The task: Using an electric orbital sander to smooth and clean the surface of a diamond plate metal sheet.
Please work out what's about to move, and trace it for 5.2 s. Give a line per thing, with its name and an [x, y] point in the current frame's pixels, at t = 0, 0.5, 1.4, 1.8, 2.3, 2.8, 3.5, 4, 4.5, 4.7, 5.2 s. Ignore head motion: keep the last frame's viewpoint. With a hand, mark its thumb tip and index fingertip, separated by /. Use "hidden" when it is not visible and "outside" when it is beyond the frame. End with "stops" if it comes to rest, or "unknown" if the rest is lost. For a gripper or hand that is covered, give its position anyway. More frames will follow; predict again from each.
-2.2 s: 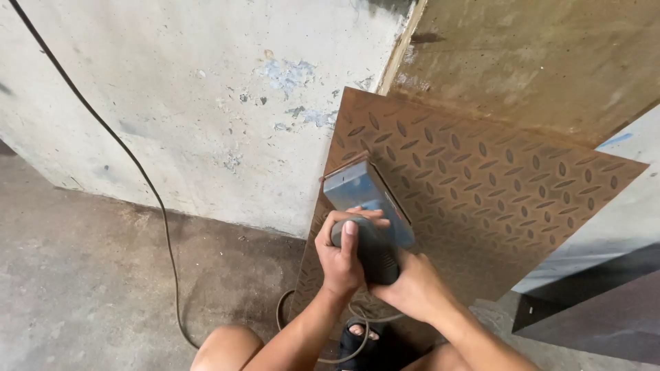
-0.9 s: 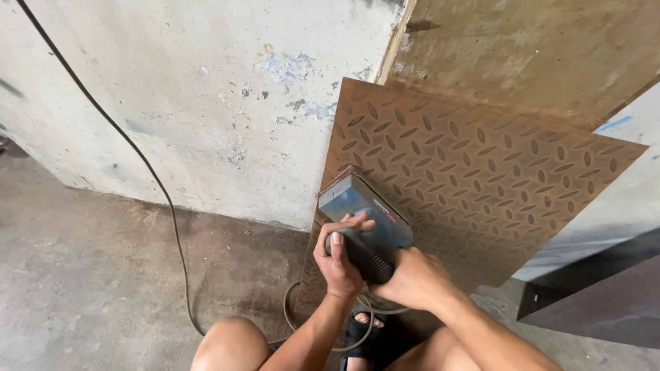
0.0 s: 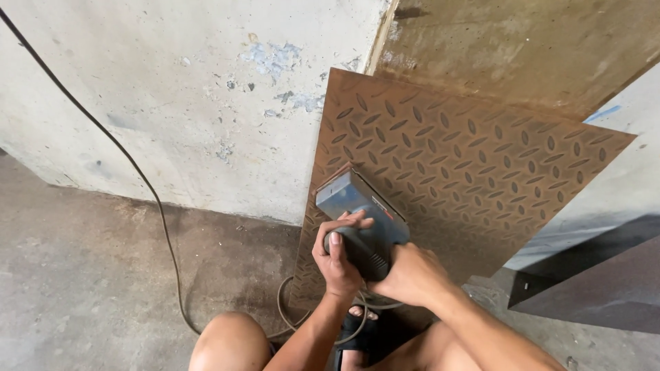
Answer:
blue and gray orbital sander: [360, 218] [359, 224] [371, 228] [387, 230] [391, 231] [395, 231] [400, 229] [399, 227] [396, 225] [394, 223] [386, 223]
left hand: [336, 233]/[355, 228] [333, 239]/[352, 232] [352, 244]/[369, 237] [375, 245]/[387, 239] [380, 248]/[391, 240] [384, 248]/[395, 240] [391, 245]/[401, 238] [389, 243]/[400, 236] [388, 242]/[399, 235] [385, 241]/[397, 234] [373, 241]/[388, 233]
right hand: [368, 284]/[382, 275] [368, 290]/[381, 278] [383, 296]/[391, 288] [398, 296]/[406, 286] [401, 299]/[409, 286] [403, 298]/[412, 287] [409, 297]/[415, 284] [407, 294]/[416, 285] [404, 293]/[413, 286] [404, 294]/[413, 286] [393, 292]/[405, 284]

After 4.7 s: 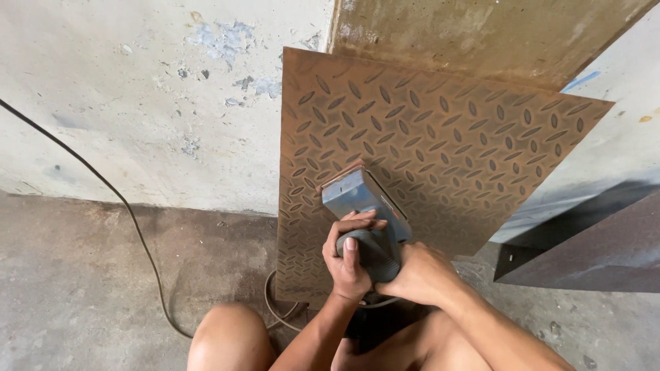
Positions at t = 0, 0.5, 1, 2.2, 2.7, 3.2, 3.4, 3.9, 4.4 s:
blue and gray orbital sander: [365, 214] [357, 215] [338, 219] [320, 236] [328, 232] [322, 220] [311, 222] [301, 221] [299, 223]
left hand: [353, 237]/[368, 227] [340, 237]/[358, 226] [305, 243]/[333, 227] [279, 264]/[305, 242] [292, 257]/[317, 237] [275, 246]/[310, 228] [269, 248]/[298, 233] [254, 247]/[289, 239] [251, 245]/[286, 237]
right hand: [380, 287]/[391, 277] [369, 287]/[382, 276] [338, 282]/[367, 275] [325, 300]/[347, 285] [331, 294]/[353, 282] [328, 282]/[347, 268] [331, 284]/[331, 264] [317, 282]/[317, 266] [312, 288]/[314, 268]

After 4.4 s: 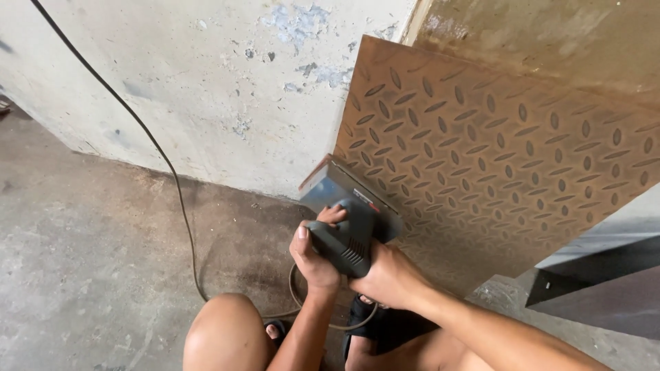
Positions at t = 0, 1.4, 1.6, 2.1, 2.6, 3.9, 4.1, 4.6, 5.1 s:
blue and gray orbital sander: [349, 213] [354, 212] [356, 225] [356, 230] [353, 237] [380, 189] [371, 197] [363, 190] [358, 188]
left hand: [303, 228]/[336, 226] [303, 223]/[341, 216] [301, 240]/[340, 225] [301, 245]/[342, 227] [299, 250]/[340, 232] [363, 186]/[371, 195] [347, 195]/[358, 203] [336, 181]/[357, 184] [324, 182]/[345, 189]
right hand: [353, 280]/[355, 261] [361, 278]/[364, 267] [360, 294]/[367, 280] [354, 294]/[365, 272] [351, 302]/[362, 289] [387, 262]/[399, 242] [386, 266]/[395, 239] [382, 258]/[395, 244] [378, 257]/[392, 236]

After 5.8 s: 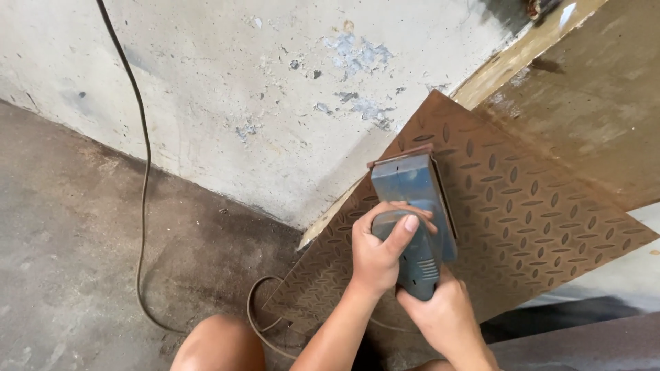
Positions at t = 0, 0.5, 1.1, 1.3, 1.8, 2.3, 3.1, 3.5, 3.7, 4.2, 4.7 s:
blue and gray orbital sander: [412, 218] [414, 223] [413, 235] [410, 222] [408, 224] [400, 220] [400, 235] [396, 215] [398, 231] [406, 233] [420, 222]
left hand: [416, 217]/[427, 226] [419, 221]/[426, 228] [406, 231]/[417, 245] [408, 219]/[419, 231] [408, 218]/[420, 225] [403, 212]/[414, 217] [391, 225]/[406, 237] [388, 208]/[407, 214] [387, 220]/[405, 230] [401, 223]/[416, 231] [422, 212]/[436, 221]
right hand: [403, 290]/[415, 275] [405, 295]/[415, 283] [404, 305]/[420, 285] [402, 294]/[415, 286] [401, 296]/[413, 287] [399, 293]/[412, 282] [396, 306]/[413, 303] [391, 288]/[404, 271] [392, 300]/[408, 292] [397, 304]/[415, 296] [404, 294]/[416, 288]

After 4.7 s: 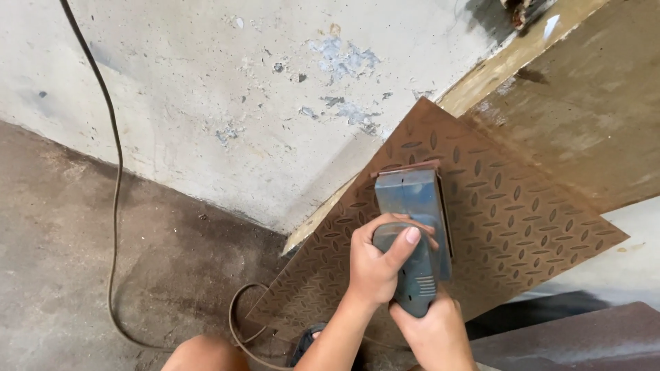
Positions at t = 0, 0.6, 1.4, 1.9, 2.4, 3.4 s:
blue and gray orbital sander: [412, 233] [412, 223] [423, 208] [426, 224] [492, 236] [538, 261]
left hand: [418, 227]/[431, 234] [427, 215]/[429, 225] [443, 202]/[448, 211] [457, 230]/[459, 236] [527, 258]/[507, 253] outside
right hand: [397, 305]/[408, 297] [398, 292]/[406, 280] [402, 281]/[412, 275] [410, 285]/[426, 253] [459, 291]/[512, 255] [509, 295]/[572, 286]

